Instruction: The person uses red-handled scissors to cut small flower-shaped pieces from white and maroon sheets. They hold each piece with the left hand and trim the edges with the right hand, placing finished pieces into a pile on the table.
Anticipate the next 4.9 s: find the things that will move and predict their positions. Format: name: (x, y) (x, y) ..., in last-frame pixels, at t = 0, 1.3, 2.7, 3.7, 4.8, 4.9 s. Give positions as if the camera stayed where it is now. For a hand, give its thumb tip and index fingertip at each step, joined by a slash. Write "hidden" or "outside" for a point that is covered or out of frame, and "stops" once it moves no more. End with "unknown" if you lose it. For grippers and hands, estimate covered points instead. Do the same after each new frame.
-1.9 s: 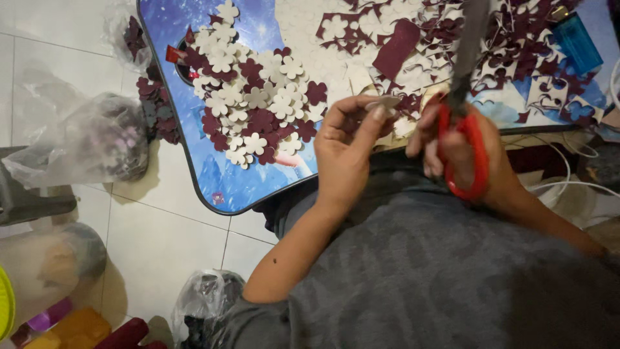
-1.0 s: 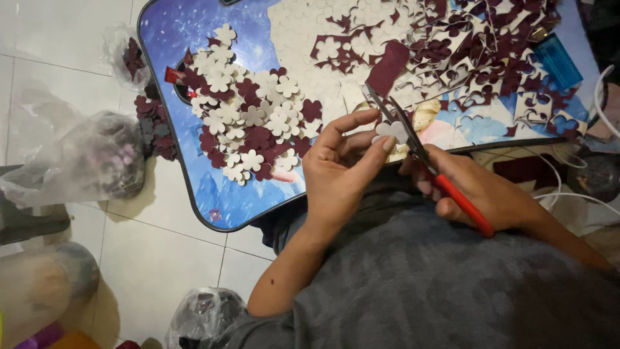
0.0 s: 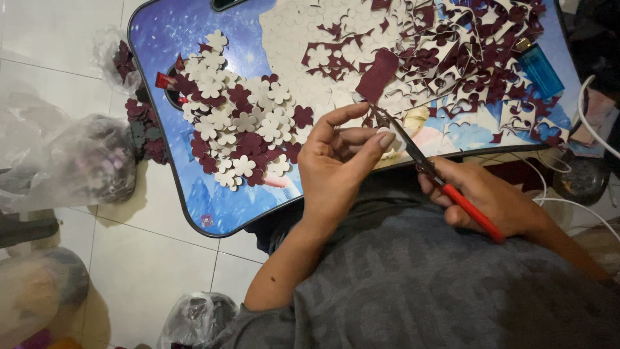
red-handled scissors: (429, 172) (438, 165) (441, 167) (435, 173) (449, 159) (447, 157)
small white flower cutout: (389, 141) (418, 136) (425, 149) (414, 156) (264, 109) hidden
left hand: (382, 140)/(364, 108) (417, 149)/(409, 128) (417, 152)/(412, 134) (405, 152)/(404, 140) (268, 125)/(256, 109) (290, 129)/(276, 109)
right hand: (454, 215)/(428, 194) (466, 206)/(419, 180) (457, 212)/(413, 152) (453, 216)/(419, 178) (458, 195)/(444, 186) (454, 194)/(445, 185)

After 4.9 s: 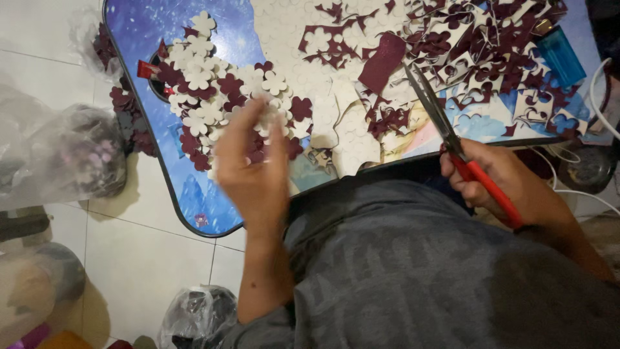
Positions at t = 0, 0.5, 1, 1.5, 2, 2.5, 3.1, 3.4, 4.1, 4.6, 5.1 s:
red-handled scissors: (453, 148) (452, 149) (434, 160) (432, 156) (435, 159) (436, 161) (437, 162) (435, 163) (440, 166) (437, 167) (432, 169)
white sheet piece with maroon back: (345, 95) (345, 95) (361, 108) (355, 92) (401, 113) (406, 115) (408, 114) (405, 114) (420, 124) (413, 131) (407, 134)
left hand: (287, 121)/(271, 100) (339, 130)/(320, 99) (359, 118)/(330, 70) (354, 119)/(308, 67) (400, 135)/(380, 91) (399, 137)/(380, 94) (400, 138)/(383, 95) (393, 135)/(372, 94) (403, 148)/(379, 101) (393, 150)/(366, 94) (384, 144)/(356, 92)
right hand: (460, 188)/(449, 177) (445, 189)/(446, 173) (431, 207)/(428, 179) (438, 202)/(424, 175) (457, 207)/(414, 170) (461, 207)/(416, 171) (458, 210)/(424, 179) (457, 213)/(432, 189) (463, 215)/(421, 172) (458, 215)/(429, 187) (454, 222)/(439, 196)

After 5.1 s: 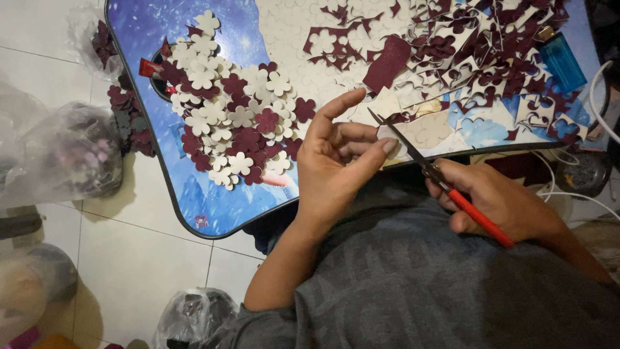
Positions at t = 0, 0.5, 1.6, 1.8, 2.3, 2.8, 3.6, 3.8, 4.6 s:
white sheet piece with maroon back: (411, 137) (418, 136) (412, 118) (418, 125) (417, 127) (412, 133) (418, 139) (417, 141) (405, 139)
left hand: (386, 146)/(359, 95) (396, 147)/(362, 95) (410, 140)/(399, 117) (417, 147)/(400, 117) (405, 150)/(389, 109) (388, 145)/(370, 106) (408, 152)/(383, 101) (405, 152)/(376, 98) (390, 150)/(361, 95)
right hand: (456, 225)/(439, 200) (449, 220)/(419, 181) (457, 208)/(419, 175) (470, 210)/(414, 169) (465, 214)/(423, 184) (463, 217)/(440, 199) (450, 213)/(415, 168) (459, 212)/(426, 188) (463, 220)/(442, 199)

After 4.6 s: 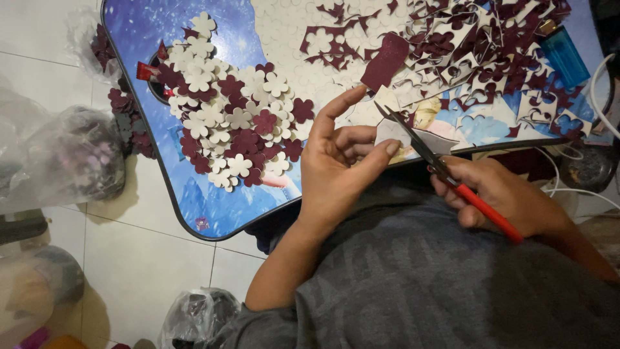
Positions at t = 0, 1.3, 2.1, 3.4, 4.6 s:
white sheet piece with maroon back: (405, 138) (390, 135) (413, 137) (420, 149) (394, 147)
left hand: (389, 149)/(360, 94) (377, 140)/(348, 93) (414, 153)/(401, 123) (416, 153)/(410, 132) (386, 144)/(374, 126)
right hand: (465, 219)/(444, 197) (458, 217)/(448, 201) (464, 207)/(409, 179) (466, 207)/(407, 153) (459, 214)/(442, 197)

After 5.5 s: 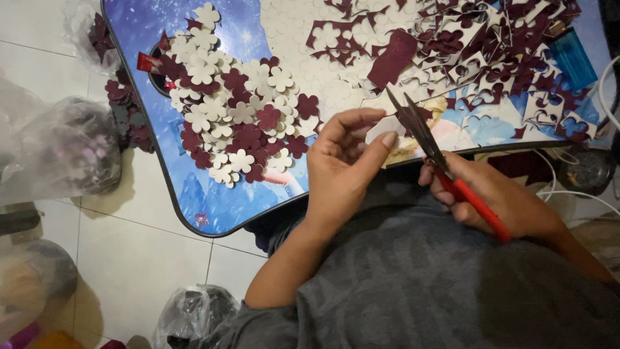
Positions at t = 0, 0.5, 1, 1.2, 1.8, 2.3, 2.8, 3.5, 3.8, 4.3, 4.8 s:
white sheet piece with maroon back: (386, 131) (394, 140) (394, 141) (393, 141) (394, 142) (387, 137) (399, 133) (398, 139) (398, 133) (406, 141) (402, 140)
left hand: (389, 138)/(380, 113) (403, 149)/(379, 105) (401, 149)/(366, 94) (400, 149)/(365, 95) (401, 149)/(368, 94) (393, 147)/(355, 89) (403, 144)/(361, 89) (401, 151)/(363, 88) (393, 141)/(346, 81) (396, 148)/(355, 82) (393, 147)/(357, 84)
right hand: (455, 211)/(424, 180) (447, 220)/(423, 178) (451, 221)/(426, 182) (452, 224)/(425, 183) (454, 218)/(432, 190) (455, 224)/(441, 196) (462, 215)/(429, 188) (467, 223)/(438, 198) (463, 216)/(435, 196) (464, 218)/(431, 195) (462, 225)/(444, 200)

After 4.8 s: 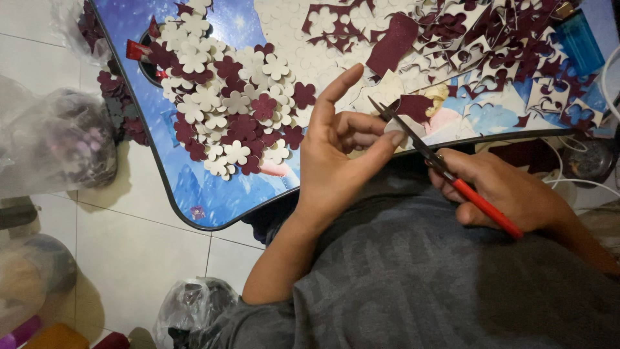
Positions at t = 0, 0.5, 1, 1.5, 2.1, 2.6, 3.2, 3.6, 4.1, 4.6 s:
white sheet piece with maroon back: (402, 130) (416, 130) (426, 129) (426, 126) (423, 130) (425, 132) (413, 132) (400, 125) (413, 136) (407, 134)
left hand: (393, 137)/(355, 71) (419, 144)/(397, 96) (427, 141)/(405, 104) (427, 142)/(409, 107) (421, 140)/(412, 116) (426, 141)/(415, 116) (409, 139)/(407, 114) (394, 128)/(388, 106) (415, 141)/(389, 95) (407, 139)/(374, 82)
right hand: (463, 216)/(444, 191) (476, 205)/(410, 149) (476, 205)/(413, 151) (468, 202)/(411, 158) (473, 204)/(414, 147) (467, 202)/(416, 155) (468, 202)/(428, 176) (466, 203)/(433, 183) (475, 205)/(417, 159) (474, 207)/(429, 179)

